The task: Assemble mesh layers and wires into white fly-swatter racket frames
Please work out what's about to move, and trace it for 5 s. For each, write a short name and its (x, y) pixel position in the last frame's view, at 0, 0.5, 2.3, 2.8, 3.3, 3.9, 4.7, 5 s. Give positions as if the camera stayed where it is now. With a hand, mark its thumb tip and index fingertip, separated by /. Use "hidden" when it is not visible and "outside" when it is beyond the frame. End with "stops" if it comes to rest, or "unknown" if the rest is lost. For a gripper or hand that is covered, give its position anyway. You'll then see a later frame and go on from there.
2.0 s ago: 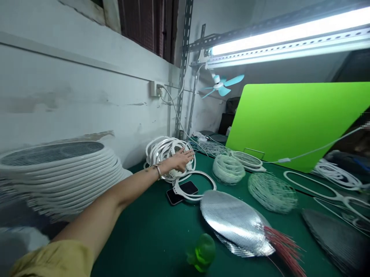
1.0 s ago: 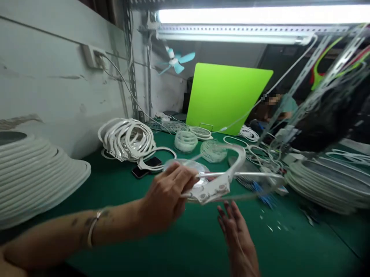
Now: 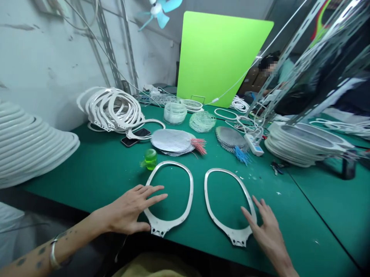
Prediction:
white racket frame: (230, 202) (229, 205) (206, 198) stops
white racket frame: (169, 196) (157, 187) stops
small green bottle: (150, 159) (144, 152) (141, 151) stops
metal mesh with blue wire: hidden (231, 137) (231, 137) (231, 136) (243, 122) (220, 158) (217, 191) (211, 193)
left hand: (149, 221)/(167, 197) (152, 155)/(143, 145) unknown
right hand: (244, 209)/(252, 197) (225, 226)/(241, 207) (242, 146)/(246, 147) (241, 141)/(244, 141) (251, 123)/(249, 124) (256, 175)/(229, 174) (222, 211)/(224, 203) (214, 208)/(222, 202)

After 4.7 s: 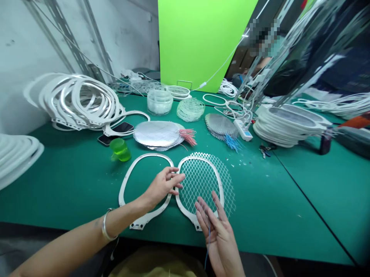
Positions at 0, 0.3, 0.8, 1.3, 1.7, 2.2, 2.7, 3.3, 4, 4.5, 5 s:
metal mesh with blue wire: (208, 185) (203, 186) (202, 187) (203, 187) (200, 184) (202, 185) (200, 186) (200, 186) (200, 185) (200, 184) (199, 188)
left hand: (184, 175)/(180, 171) (186, 178)/(181, 172) (174, 169)/(172, 169) (175, 172)/(174, 171) (184, 180)/(185, 181) (205, 192)/(200, 175) (201, 195)/(200, 176) (199, 203)/(201, 183) (195, 239)/(206, 245) (201, 250)/(208, 254) (191, 209)/(193, 189)
right hand: (214, 206)/(216, 195) (206, 204)/(214, 194) (204, 200)/(213, 192) (203, 201)/(213, 194) (201, 200)/(206, 197) (200, 199)/(204, 193) (220, 234)/(212, 232) (197, 214)/(194, 186) (198, 221)/(193, 186) (198, 221)/(193, 186) (199, 189)/(195, 180)

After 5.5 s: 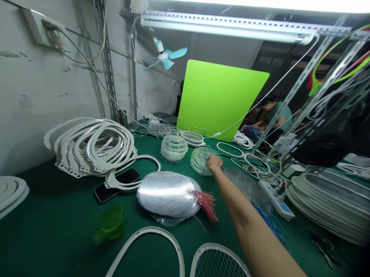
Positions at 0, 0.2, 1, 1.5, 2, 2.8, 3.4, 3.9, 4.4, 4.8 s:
clear plastic spacer grid: (204, 162) (203, 161) outside outside outside outside outside outside outside outside
left hand: (217, 251)/(222, 229) (215, 233)/(222, 216) outside (219, 247)/(218, 247) (216, 245)/(217, 248) (216, 246)/(216, 248) (216, 260)/(219, 257) outside outside outside

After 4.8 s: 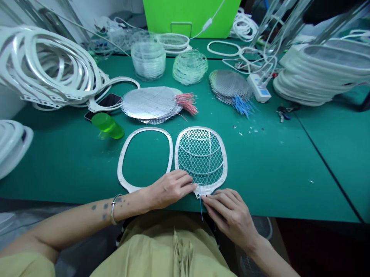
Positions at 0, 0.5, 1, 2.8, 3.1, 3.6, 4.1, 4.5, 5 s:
white racket frame: (201, 159) (201, 159) (201, 159) (251, 181) (251, 175) stops
white racket frame: (145, 161) (145, 161) (145, 161) (143, 163) (170, 158) (171, 139) stops
metal mesh with blue wire: (201, 157) (201, 157) (201, 157) (249, 181) (251, 175) stops
clear plastic spacer grid: (201, 156) (201, 157) (201, 156) (248, 179) (250, 173) stops
metal mesh with blue wire: hidden hidden hidden (232, 77) (232, 77) (230, 79) (231, 78) (240, 58) (204, 95)
left hand: (191, 188)/(196, 186) (192, 188)/(195, 186) (189, 198)/(198, 188) (180, 160)/(182, 139) (205, 163)/(208, 138) (189, 150)/(190, 133) (189, 150)/(194, 140) (193, 148)/(198, 140) (192, 106)/(188, 102)
right hand: (210, 203)/(202, 199) (208, 201)/(205, 198) (201, 187)/(210, 191) (267, 193)/(262, 172) (243, 97)/(247, 100) (244, 94)/(249, 94) (239, 94)/(244, 94) (255, 51)/(253, 54) (231, 129)/(213, 131)

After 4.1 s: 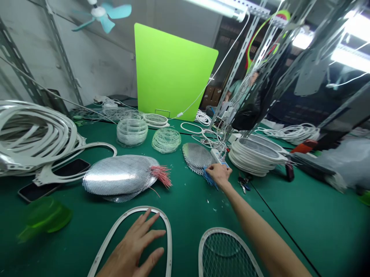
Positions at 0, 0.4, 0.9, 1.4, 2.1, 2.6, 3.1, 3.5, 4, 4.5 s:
white racket frame: (133, 249) (133, 249) (133, 249) outside outside stops
metal mesh with blue wire: (198, 155) (202, 145) (173, 195) (169, 271) (132, 274) (127, 271) (131, 263) (127, 264) (124, 269) (123, 271)
left hand: (159, 250)/(165, 229) (162, 249)/(169, 232) (163, 197)/(160, 187) outside outside (137, 275)/(137, 235) (130, 274)/(135, 237) outside outside outside
right hand: (207, 167)/(210, 166) (211, 142)/(210, 143) (200, 234)/(185, 227) outside outside/(146, 274) outside outside outside/(120, 268) outside/(122, 263) outside/(123, 261)

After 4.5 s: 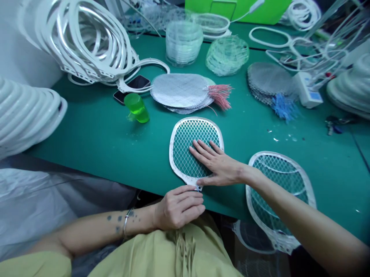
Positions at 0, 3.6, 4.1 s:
metal mesh with blue wire: (197, 148) (203, 158) (203, 158)
clear plastic spacer grid: (227, 54) (207, 153) (206, 153)
left hand: (201, 210)/(206, 212) (203, 119)/(202, 121) (201, 118)/(201, 120)
right hand: (198, 183)/(190, 148) (217, 176)/(217, 184) unknown

